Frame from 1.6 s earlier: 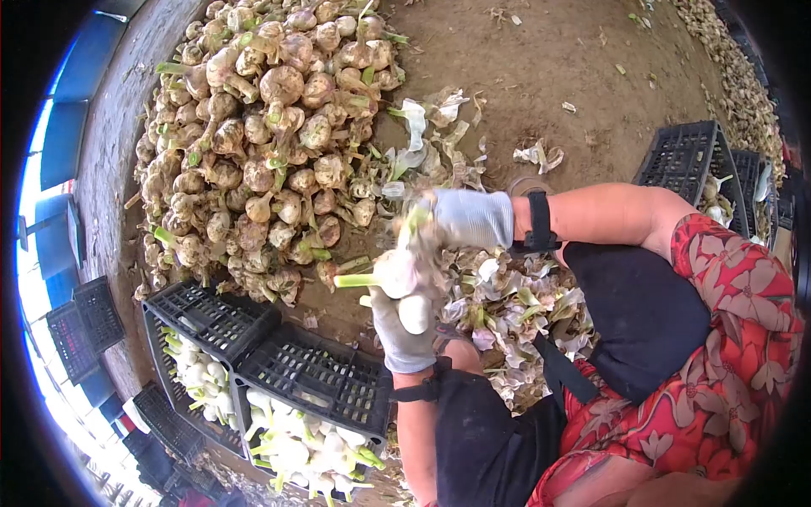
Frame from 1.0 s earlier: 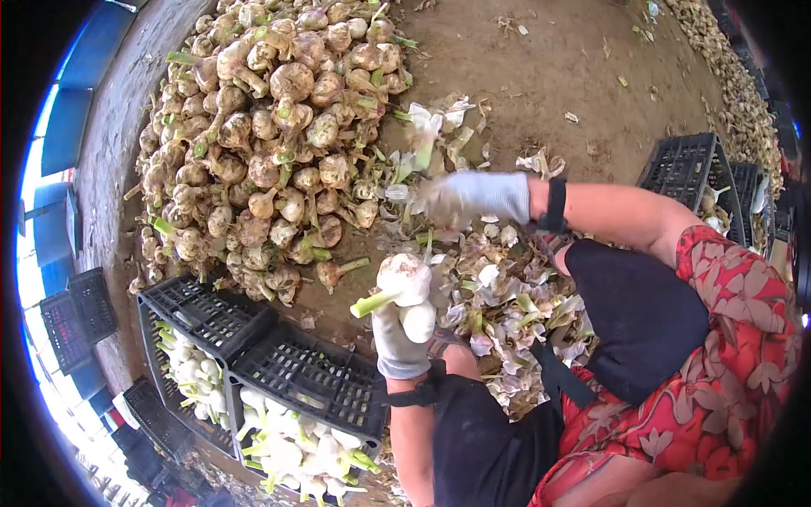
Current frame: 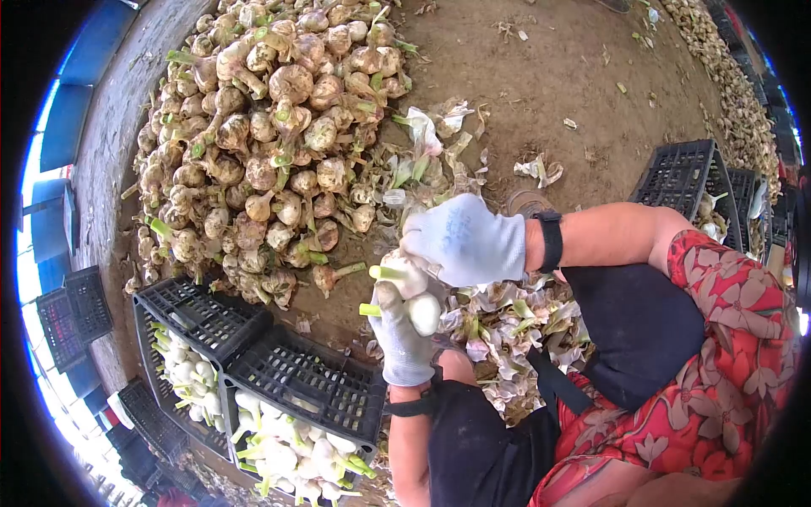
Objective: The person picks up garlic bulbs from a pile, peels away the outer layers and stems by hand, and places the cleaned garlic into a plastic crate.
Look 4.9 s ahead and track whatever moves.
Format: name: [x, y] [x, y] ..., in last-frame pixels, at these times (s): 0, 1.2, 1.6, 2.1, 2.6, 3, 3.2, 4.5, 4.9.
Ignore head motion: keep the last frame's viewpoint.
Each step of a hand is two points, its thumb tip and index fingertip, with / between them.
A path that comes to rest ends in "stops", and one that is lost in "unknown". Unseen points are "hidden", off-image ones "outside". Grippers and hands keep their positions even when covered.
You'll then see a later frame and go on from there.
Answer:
pair of white garlic bulbs: [408, 283] [379, 304] [263, 339] hidden hidden hidden hidden hidden hidden
small garlic bulb with green stem: [324, 276] [324, 276] [324, 276] [322, 279] [367, 272] [404, 259] [404, 266] [390, 261] [383, 270]
left hand: [375, 285]/[398, 261] [358, 295]/[371, 272] [246, 350]/[248, 326] [319, 285]/[308, 274] [376, 267]/[357, 257] [419, 256]/[399, 236] [390, 273]/[409, 251] [376, 275]/[371, 244] [392, 290]/[361, 252]
right hand: [420, 260]/[414, 247] [396, 284]/[373, 263] [442, 326]/[423, 317] [435, 297]/[425, 282] [416, 268]/[417, 252] [400, 245]/[406, 241] [401, 237]/[403, 245] [400, 242]/[387, 239] [435, 194]/[419, 175]

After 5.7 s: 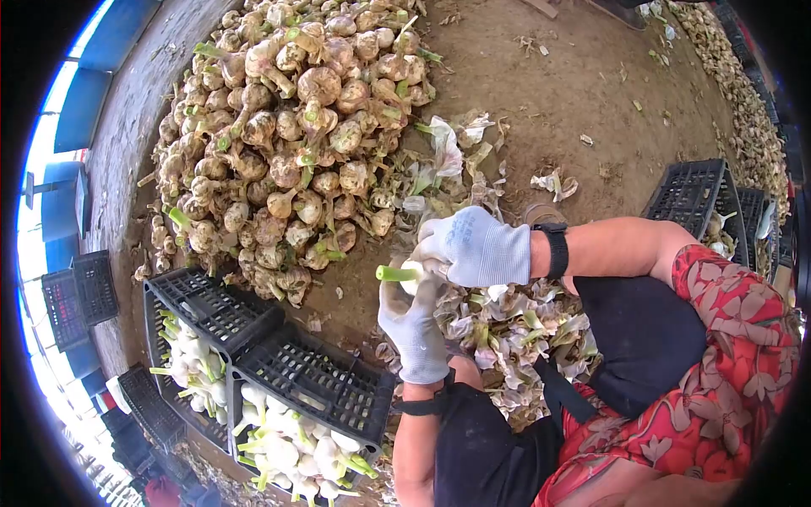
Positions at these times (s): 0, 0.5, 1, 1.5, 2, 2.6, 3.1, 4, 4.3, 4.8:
small garlic bulb with green stem: [413, 275] [412, 284] [348, 336] hidden hidden hidden hidden hidden hidden hidden
pair of garlic bulbs with pale stems: hidden hidden hidden hidden [398, 260] [419, 259] [418, 270] [399, 259] [410, 282] [415, 274]
left hand: [425, 279]/[397, 258] [396, 288]/[393, 252] [321, 345]/[312, 313] [319, 284]/[298, 277] [386, 249]/[382, 247] [439, 258]/[404, 243] [443, 276]/[401, 249] [376, 266]/[390, 247] [375, 270]/[409, 255] [382, 278]/[405, 256]
right hand: [433, 270]/[422, 257] [426, 274]/[416, 272] [451, 180]/[444, 171] [451, 221]/[442, 209] [445, 258]/[432, 227] [414, 235]/[401, 235] [411, 252]/[416, 249] [424, 260]/[417, 246] [435, 295]/[412, 286] [439, 281]/[402, 231]

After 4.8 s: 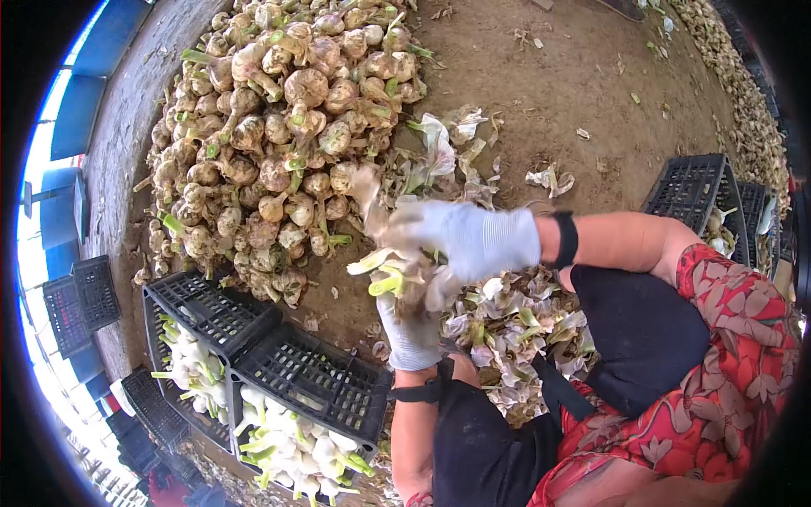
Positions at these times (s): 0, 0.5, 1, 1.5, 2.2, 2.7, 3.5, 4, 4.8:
pair of garlic bulbs with pale stems: [405, 276] [408, 274] [421, 297] [422, 282] [416, 253] [375, 316] [241, 450] hidden hidden
large garlic bulb with thick green stem: [319, 243] [319, 243] [319, 243] [319, 243] [319, 243] [319, 243] [319, 243] [319, 243] [331, 273]
left hand: [373, 281]/[396, 258] [373, 288]/[399, 258] [406, 302]/[417, 274] [405, 278]/[411, 264] [396, 283]/[412, 248] [357, 292]/[378, 261] [232, 451]/[227, 444] [262, 319]/[253, 309] [349, 266]/[319, 286]
right hand: [428, 284]/[390, 235] [409, 234]/[401, 238] [472, 203]/[456, 189] [448, 274]/[445, 264] [439, 269]/[423, 260] [467, 228]/[450, 220] [458, 348]/[447, 337] [459, 325]/[443, 314] [448, 289]/[436, 278]

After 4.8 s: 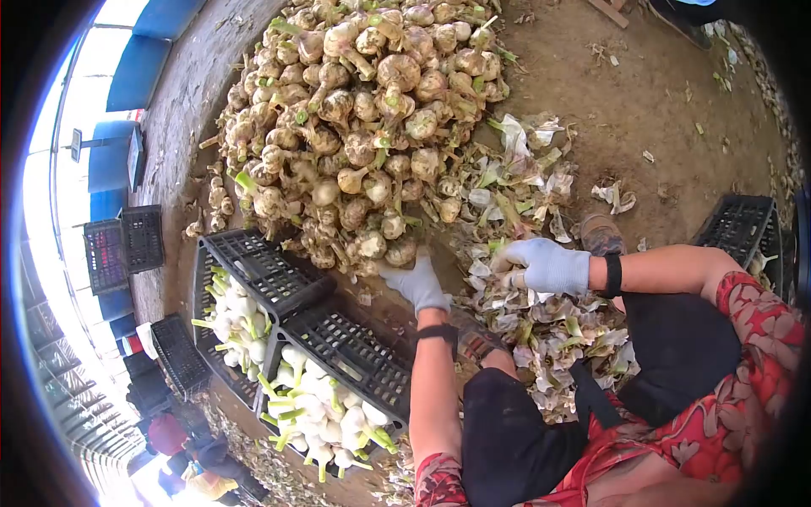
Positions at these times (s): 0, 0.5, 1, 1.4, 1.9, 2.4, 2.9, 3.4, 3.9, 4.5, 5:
large garlic bulb with thick green stem: [400, 251] [454, 271] [484, 265] [477, 267] [469, 252] [465, 265] [480, 277] [472, 265] [480, 279] [480, 266] [517, 295]
left hand: [415, 248]/[381, 262] [451, 266]/[436, 259] [505, 265]/[462, 244] [506, 270]/[464, 248] [430, 263]/[468, 234] [431, 273]/[464, 239] [439, 271]/[470, 252] [439, 276]/[464, 250] [445, 280]/[470, 255] [472, 281]/[462, 243] [504, 305]/[522, 275]
right hand: [511, 283]/[500, 271] [491, 270]/[492, 253] [460, 254]/[474, 237] [483, 250]/[474, 241] [493, 232]/[477, 219] [521, 166]/[512, 153] [484, 281]/[480, 246] [498, 269]/[480, 243] [492, 264]/[486, 247] [494, 243]/[487, 236] [480, 243]/[475, 230]

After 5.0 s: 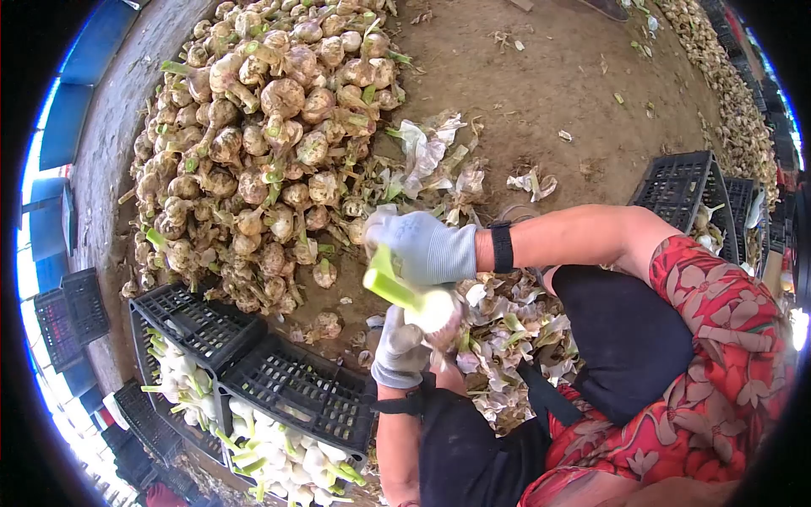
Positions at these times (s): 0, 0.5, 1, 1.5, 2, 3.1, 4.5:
large garlic bulb with thick green stem: [435, 313] [436, 307] [384, 294] [361, 293] [382, 290] [384, 295] [346, 314]
left hand: [419, 328]/[437, 289] [404, 322]/[447, 288] [351, 294]/[380, 267] [331, 306]/[346, 270] [388, 284]/[369, 270] [370, 303]/[357, 282] [340, 304]/[349, 280]
right hand: [385, 265]/[377, 252] [392, 289]/[371, 297] [460, 319]/[436, 327] [416, 294]/[398, 252] [408, 288]/[409, 274] [397, 267]/[392, 267] [394, 322]/[388, 291]

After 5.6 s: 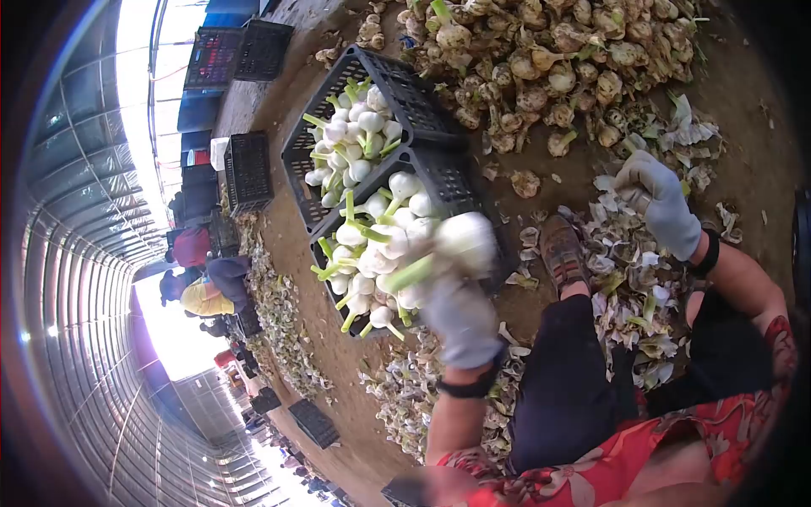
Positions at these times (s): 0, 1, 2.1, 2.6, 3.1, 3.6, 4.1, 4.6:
garlic bulb with long light green stem: [525, 184] [543, 176] [638, 178] [629, 174] [640, 187] [646, 202] [657, 212] [641, 203]
left hand: [455, 260]/[440, 233] [560, 182]/[549, 166] [658, 193]/[631, 135] [611, 143]/[646, 156] [636, 159]/[652, 169] [631, 163]/[656, 185] [649, 180]/[664, 199] [622, 167]/[659, 195]
right hand: [626, 199]/[621, 192] [636, 216]/[631, 205] [658, 175]/[655, 164] [657, 174]/[650, 163] [669, 147]/[660, 142] [675, 156]/[661, 151] [667, 162]/[661, 145] [669, 168]/[654, 153]

